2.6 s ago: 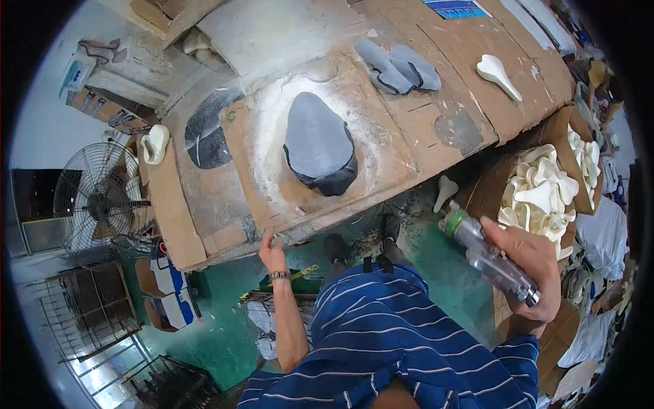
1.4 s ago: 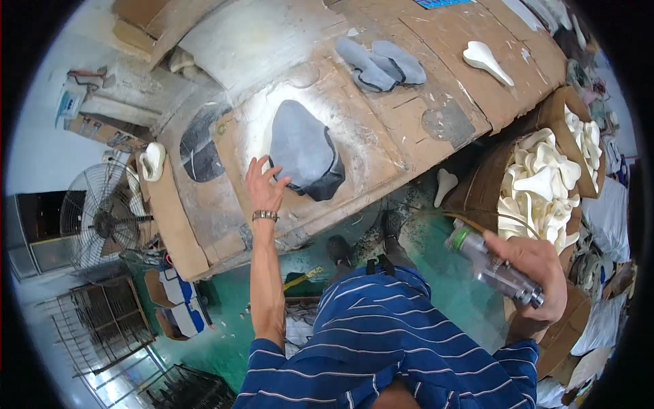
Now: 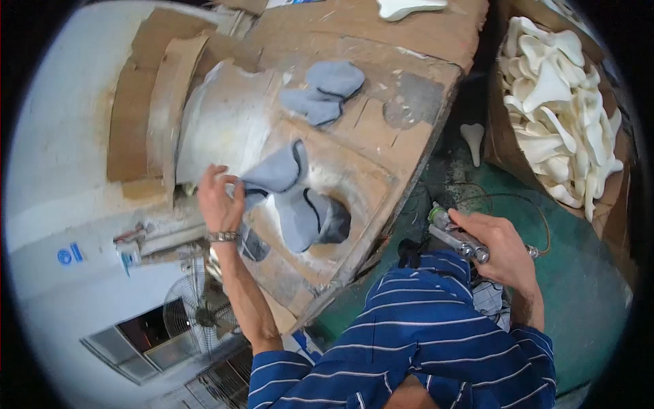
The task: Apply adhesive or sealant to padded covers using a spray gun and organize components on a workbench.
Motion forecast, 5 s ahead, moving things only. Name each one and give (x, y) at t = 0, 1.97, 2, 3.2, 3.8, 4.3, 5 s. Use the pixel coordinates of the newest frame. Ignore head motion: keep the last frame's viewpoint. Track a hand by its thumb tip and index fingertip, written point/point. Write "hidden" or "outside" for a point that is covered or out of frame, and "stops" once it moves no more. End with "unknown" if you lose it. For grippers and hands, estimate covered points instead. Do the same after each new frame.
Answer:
metal spray gun with green collar: (456, 234) (287, 316) (281, 319) (302, 402) (348, 385) (382, 365) (355, 290)
gray saddle cover: (276, 171) (361, 63) stops
left hand: (238, 184)/(234, 182) (377, 293)/(377, 290) (377, 293)/(377, 289) (297, 265)/(294, 258) (297, 221)/(290, 211) (287, 235)/(277, 222) (341, 281)/(336, 275)
right hand: (470, 253)/(456, 210) (306, 334)/(265, 291) (300, 336)/(259, 296) (316, 407)/(286, 385) (360, 395)/(335, 367) (395, 376)/(374, 340) (371, 306)/(333, 259)

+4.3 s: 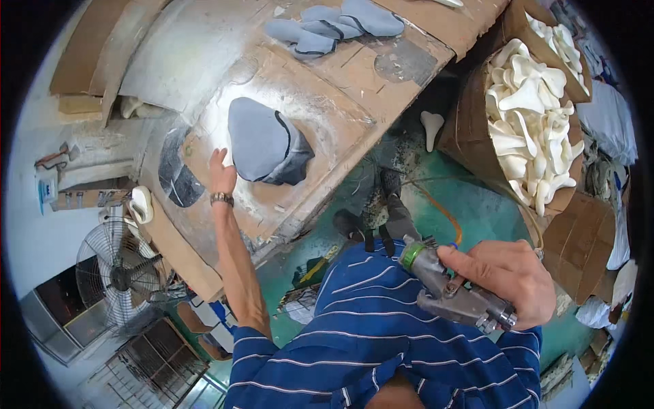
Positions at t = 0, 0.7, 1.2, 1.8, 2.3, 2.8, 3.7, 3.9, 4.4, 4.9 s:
metal spray gun with green collar: (453, 289) (445, 158) (398, 199) (397, 210) (409, 207) (465, 193) (493, 204) (464, 184) (345, 206) (228, 321)
gray saddle cover: (257, 139) (257, 139) (257, 139) (257, 139) (257, 139) (257, 139) (374, 72) (374, 78) stops
left hand: (238, 165)/(229, 148) (292, 232)/(286, 224) (327, 270)/(327, 265) (323, 260)/(322, 254) (258, 219)/(254, 214) (257, 170)/(247, 164) (369, 102)/(350, 88) (368, 106)/(353, 89) (347, 187)/(347, 179) (318, 241)/(319, 235)
right hand: (463, 307)/(448, 246) (456, 189)/(421, 111) (414, 250)/(376, 154) (415, 250)/(380, 148) (421, 246)/(372, 181) (477, 230)/(446, 142) (501, 231)/(481, 162) (486, 220)/(450, 148) (353, 240)/(322, 159) (246, 330)/(196, 288)

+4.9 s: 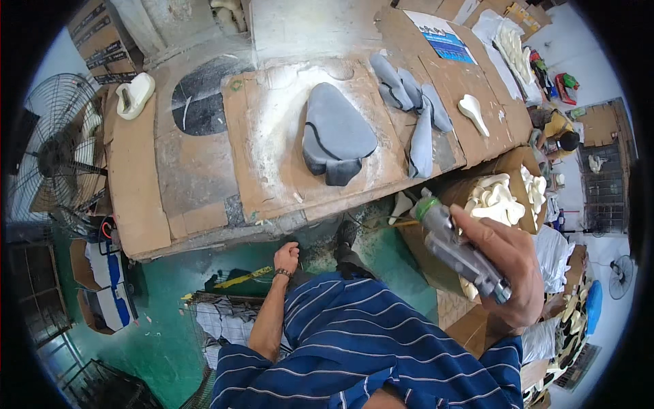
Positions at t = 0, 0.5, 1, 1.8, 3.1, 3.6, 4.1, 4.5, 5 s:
metal spray gun with green collar: (459, 248) (452, 320) (492, 276) (507, 213) (514, 243) (524, 240) (525, 252) (519, 253) (515, 256)
gray saddle cover: (339, 123) (339, 123) (339, 123) (339, 123) (339, 123) (342, 124) (366, 114) (353, 120) (396, 109)
left hand: (295, 250)/(297, 244) (287, 215)/(287, 209) (327, 143)/(316, 130) (314, 145)/(308, 129) (313, 161)/(306, 146) (324, 146)/(318, 138) (357, 109)/(348, 100) (341, 124)/(332, 115) (394, 91)/(388, 82)
right hand: (462, 262)/(462, 201) (452, 333)/(457, 286) (492, 293)/(494, 251) (511, 232)/(508, 191) (512, 256)/(511, 217) (526, 253)/(521, 220) (527, 260)/(519, 235) (515, 266)/(520, 236) (514, 275)/(517, 238)

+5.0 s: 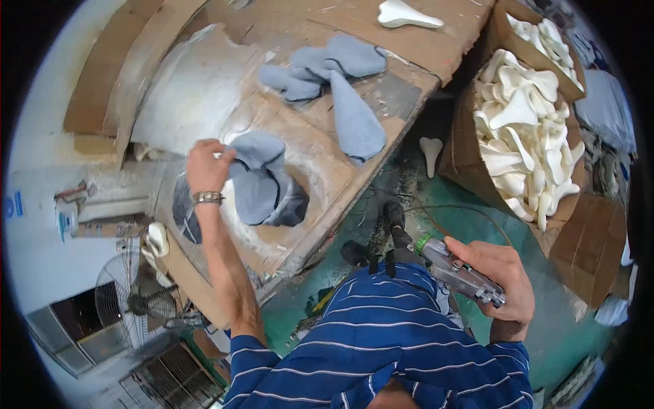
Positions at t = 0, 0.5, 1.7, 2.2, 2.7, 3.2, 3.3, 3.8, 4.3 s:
metal spray gun with green collar: (458, 271) (485, 256) (331, 244) (232, 317) (231, 379) (314, 361) (321, 353) (375, 298) (360, 230)
gray saddle cover: (257, 151) (379, 63) (387, 96) stops
left hand: (231, 152)/(224, 149) (369, 87)/(362, 80) (333, 305)/(336, 305) (324, 295)/(325, 290) (314, 283)/(312, 279) (246, 242)/(239, 235) (242, 223)/(232, 215) (250, 217)/(242, 207) (242, 221)/(226, 212)
right hand: (469, 299)/(453, 237) (489, 281)/(489, 230) (345, 269)/(309, 214) (251, 327)/(206, 291) (247, 387)/(209, 355) (334, 380)/(292, 334) (344, 373)/(298, 325) (386, 308)/(362, 257) (363, 260)/(352, 190)

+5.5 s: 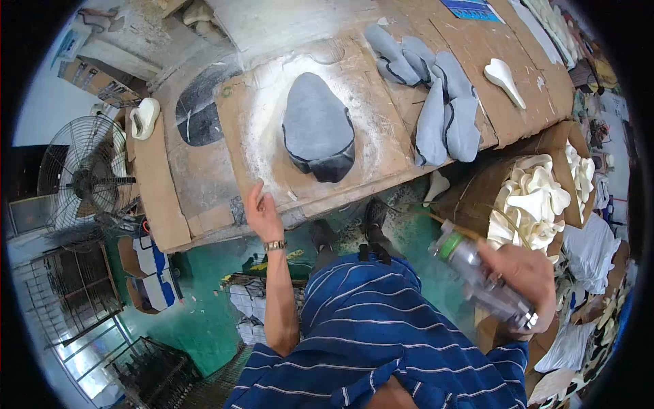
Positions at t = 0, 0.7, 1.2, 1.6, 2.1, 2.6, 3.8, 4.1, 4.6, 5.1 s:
metal spray gun with green collar: (483, 280) (507, 282) (521, 276) (513, 272) (505, 268) (473, 270) (349, 374) (405, 355) (480, 298) (503, 234)
gray saddle cover: (317, 118) (320, 113) (332, 106) (423, 70) (410, 115) (404, 117) stops
left hand: (268, 194)/(260, 182) (293, 134)/(289, 126) (309, 106)/(306, 99) (389, 81)/(386, 67) (389, 137)/(374, 119) (322, 232)/(325, 224) (283, 235)/(283, 230) (266, 174)/(263, 163) (283, 150)/(276, 135) (283, 152)/(277, 136)
right hand: (475, 291)/(484, 237) (503, 299)/(508, 250) (515, 294)/(530, 245) (508, 296)/(522, 246) (505, 299)/(510, 239) (471, 291)/(476, 223) (365, 382)/(341, 344) (409, 376)/(406, 328) (476, 317)/(485, 266) (502, 261)/(502, 204)

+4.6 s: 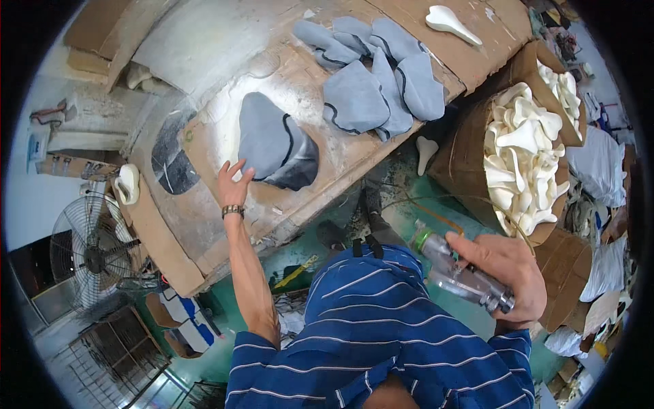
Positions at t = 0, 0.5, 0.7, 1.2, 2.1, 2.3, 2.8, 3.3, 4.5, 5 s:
metal spray gun with green collar: (460, 270) (467, 191) (445, 173) (437, 238) (484, 244) (483, 245) (431, 222) (309, 272) (301, 288) (284, 371)
gray saddle cover: (263, 136) (263, 136) (263, 136) (263, 136) (263, 136) (267, 127) (199, 123) (165, 173) (169, 179) (169, 179)
left hand: (252, 171)/(242, 160) (253, 174)/(244, 161) (261, 173)/(252, 159) (241, 220)/(229, 209) (267, 167)/(256, 157) (264, 161)/(258, 155) (174, 140)/(169, 138) (170, 195)/(161, 188) (255, 253)/(248, 247) (262, 260)/(257, 253)
right hand: (464, 291)/(453, 234) (477, 222)/(454, 157) (465, 210)/(435, 133) (446, 260)/(426, 178) (490, 296)/(476, 202) (496, 277)/(474, 211) (433, 263)/(422, 182) (321, 302)/(299, 236) (322, 306)/(274, 249) (304, 372)/(256, 343)

